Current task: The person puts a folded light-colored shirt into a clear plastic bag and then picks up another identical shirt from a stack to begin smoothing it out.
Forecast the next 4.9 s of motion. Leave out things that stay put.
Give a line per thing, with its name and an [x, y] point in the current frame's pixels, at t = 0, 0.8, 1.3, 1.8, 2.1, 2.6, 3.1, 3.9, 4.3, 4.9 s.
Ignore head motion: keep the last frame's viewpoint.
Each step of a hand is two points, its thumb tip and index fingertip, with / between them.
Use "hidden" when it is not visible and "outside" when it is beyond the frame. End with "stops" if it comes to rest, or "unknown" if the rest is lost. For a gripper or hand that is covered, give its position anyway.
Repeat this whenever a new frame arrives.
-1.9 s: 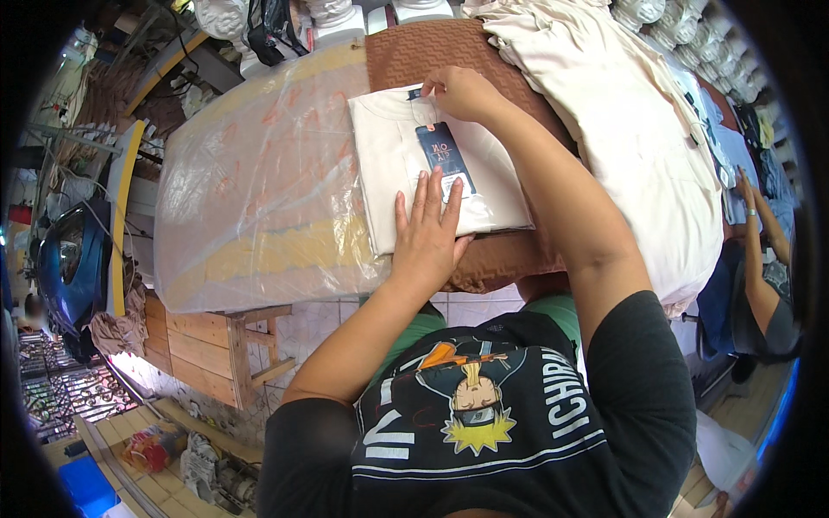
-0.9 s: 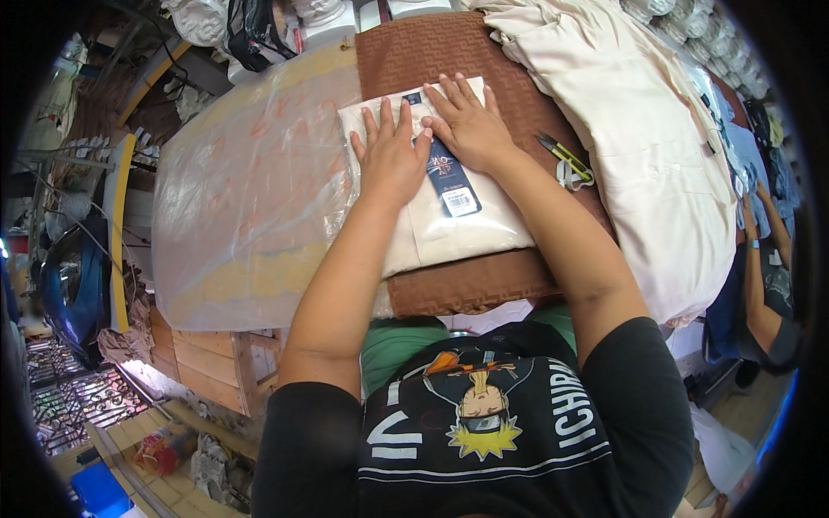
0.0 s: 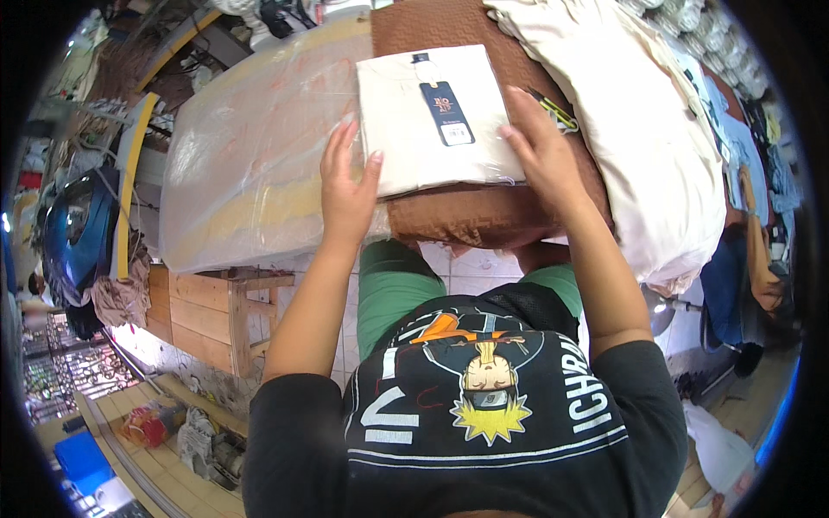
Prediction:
folded cream shirt in clear plastic bag: [437, 120] [344, 216] [306, 261] [157, 366] [196, 349] [205, 340] [204, 336] [229, 337] stops
wooden bench: [205, 315] [205, 315] [205, 315] [205, 315] [205, 315] [205, 315] [205, 315] [172, 308] [172, 308] [182, 310]
left hand: [390, 159]/[365, 129] [310, 234]/[313, 225] [306, 245]/[309, 231] [179, 373]/[179, 356] [226, 341]/[229, 335] [232, 329]/[242, 326] [234, 324]/[241, 326] [245, 359]/[255, 350] [251, 357]/[257, 350] [269, 356]/[274, 351]
right hand: [499, 134]/[509, 99] [417, 255]/[414, 258] [397, 315]/[389, 303] [366, 165]/[361, 134] [375, 166]/[374, 139] stops

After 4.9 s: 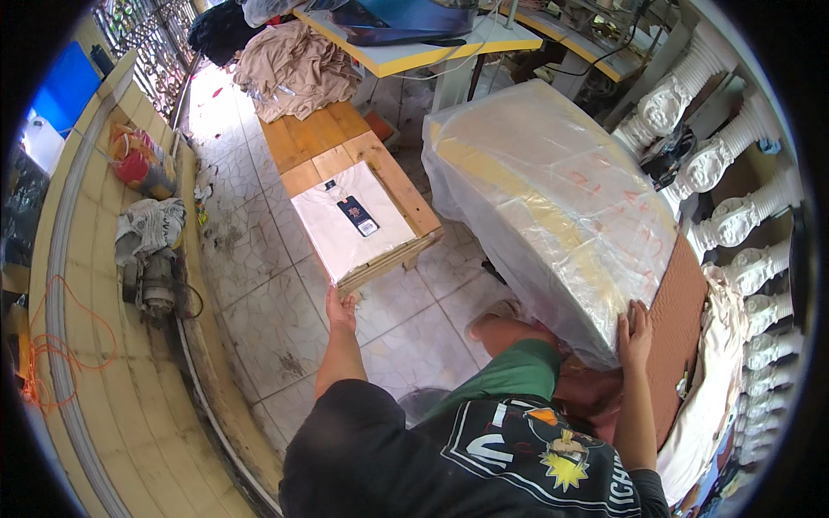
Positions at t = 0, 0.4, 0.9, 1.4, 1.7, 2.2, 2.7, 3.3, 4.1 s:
wooden bench: [332, 155] [330, 163] [332, 159] [331, 163] [332, 160] [331, 161] [330, 162] [372, 179] [372, 179]
left hand: [334, 284]/[334, 283] [335, 294]/[340, 294] [310, 248]/[327, 250] [309, 254]/[324, 256] [312, 261]/[328, 262] [309, 262]/[325, 263] [306, 268]/[313, 263] [300, 178]/[298, 168] unknown
right hand: [625, 317]/[635, 303] [626, 316]/[635, 302] [626, 318]/[636, 305] [627, 318]/[637, 303] [628, 314]/[637, 299] [627, 313]/[638, 297] [628, 306]/[638, 292] [644, 365]/[650, 334] [707, 482]/[714, 473]

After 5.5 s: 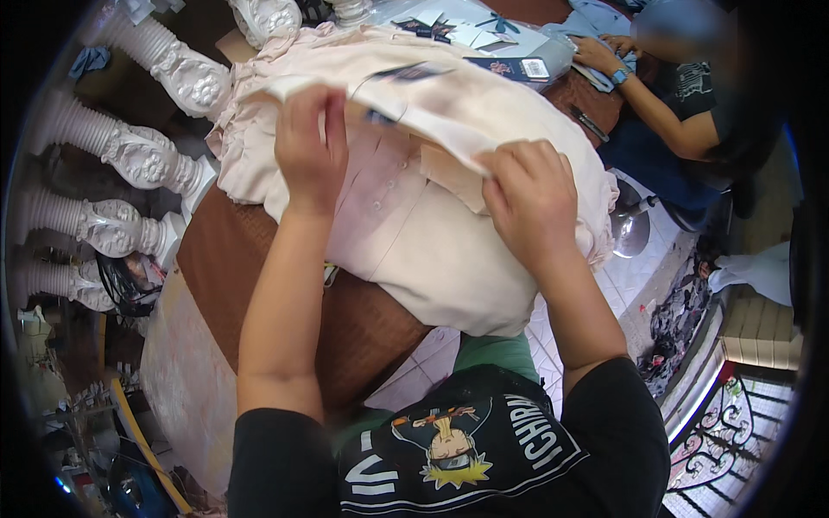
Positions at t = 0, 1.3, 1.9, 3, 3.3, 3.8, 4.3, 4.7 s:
cream long-sleeved shirt with navy tag: [414, 194] [398, 240] [307, 405] [412, 252] [405, 256] [369, 319] [323, 382] [355, 291]
left hand: [350, 106]/[344, 92] [261, 110]/[273, 93] [53, 253]/[69, 212] [286, 187]/[292, 179] [285, 188]/[284, 181] [184, 174]/[187, 158] [123, 196]/[139, 170] [184, 176]/[189, 158]
right hand: [488, 179]/[484, 166] [556, 110]/[555, 103] [562, 156]/[575, 124] [559, 233]/[566, 220] [562, 221]/[565, 216] [645, 174]/[634, 167] [707, 105]/[694, 90] [609, 42]/[608, 39]

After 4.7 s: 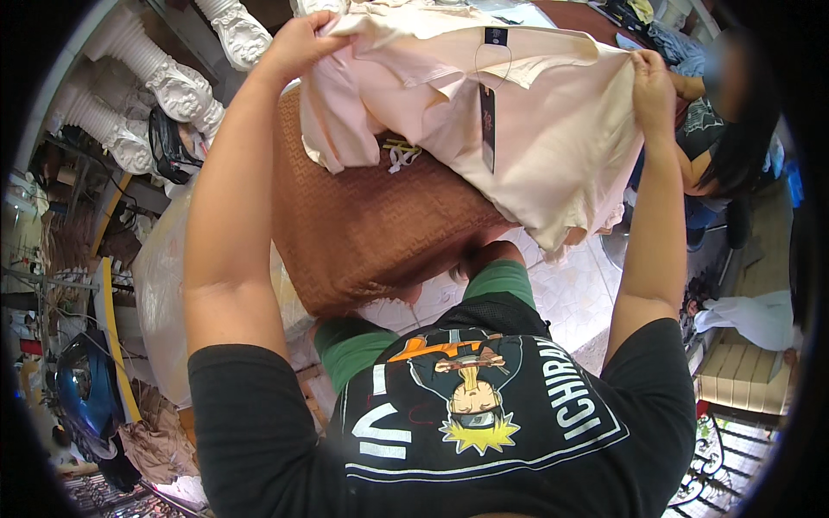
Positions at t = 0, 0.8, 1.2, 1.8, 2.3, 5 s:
cream long-sleeved shirt with navy tag: [486, 110] [455, 122] [481, 148] [471, 144] [458, 115] [525, 39]
left hand: [349, 30]/[351, 25] [431, 327]/[431, 329] [472, 351]/[476, 354] [440, 348]/[444, 348] [399, 331]/[407, 315] [215, 2]/outside
right hand: [631, 53]/[632, 54] [583, 98]/[588, 99] [609, 118]/[611, 119] [601, 117]/[604, 119] [583, 102]/[587, 104] unknown

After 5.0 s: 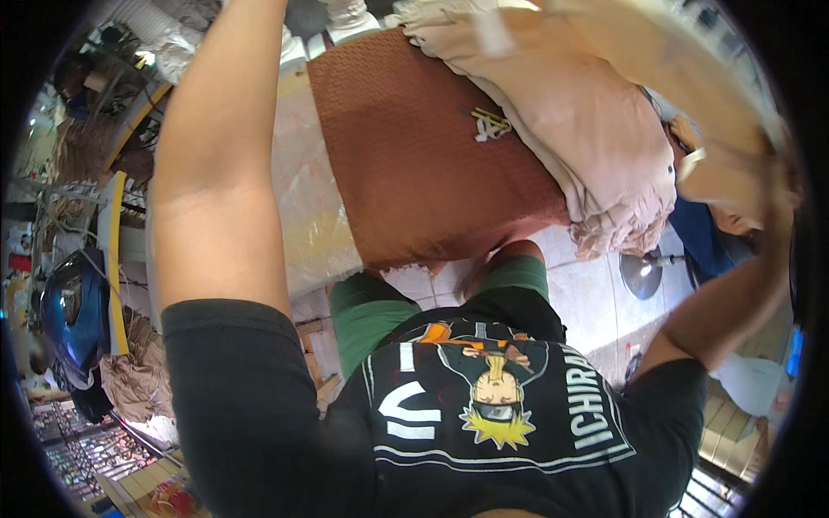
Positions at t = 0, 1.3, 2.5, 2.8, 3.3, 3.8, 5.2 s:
cream long-sleeved shirt with navy tag: [635, 65] [484, 71] [463, 69] [468, 69] [502, 108] [393, 146] [393, 227]
yellow thread snips with white loop: [491, 123] [376, 176] [205, 70] [199, 76] hidden hidden hidden
left hand: outside [369, 174]/[372, 160] [207, 68]/[187, 77] [205, 72]/[181, 79] [371, 94]/[363, 98] [194, 89]/[198, 93] [156, 293]/[165, 286]

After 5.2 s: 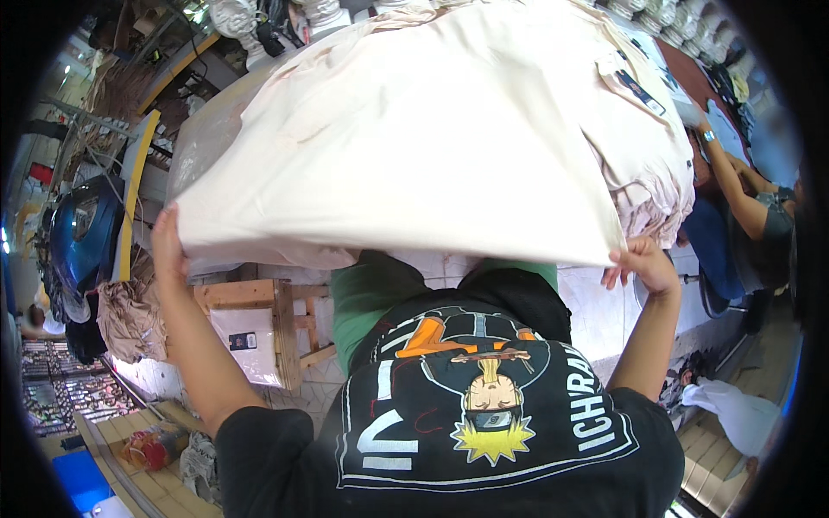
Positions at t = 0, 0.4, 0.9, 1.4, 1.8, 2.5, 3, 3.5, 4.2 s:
cream long-sleeved shirt with navy tag: [414, 155] [407, 151] [425, 129] [414, 135] [358, 138] [352, 148] [347, 161] [366, 158] [363, 146]
left hand: [174, 205]/[184, 202] [237, 235]/[236, 241] [335, 46]/[325, 45] [287, 45]/[281, 43] [252, 123]/[245, 127] [240, 235]/[239, 260] [235, 259]/[240, 252] [234, 245]/[235, 254] [258, 173]/[249, 174]
right hand: [613, 253]/[613, 271] [599, 239]/[603, 247] [511, 17]/[527, 12] outside/[526, 1] [459, 70]/[454, 50] [428, 138]/[425, 101] [439, 147]/[443, 117] unknown

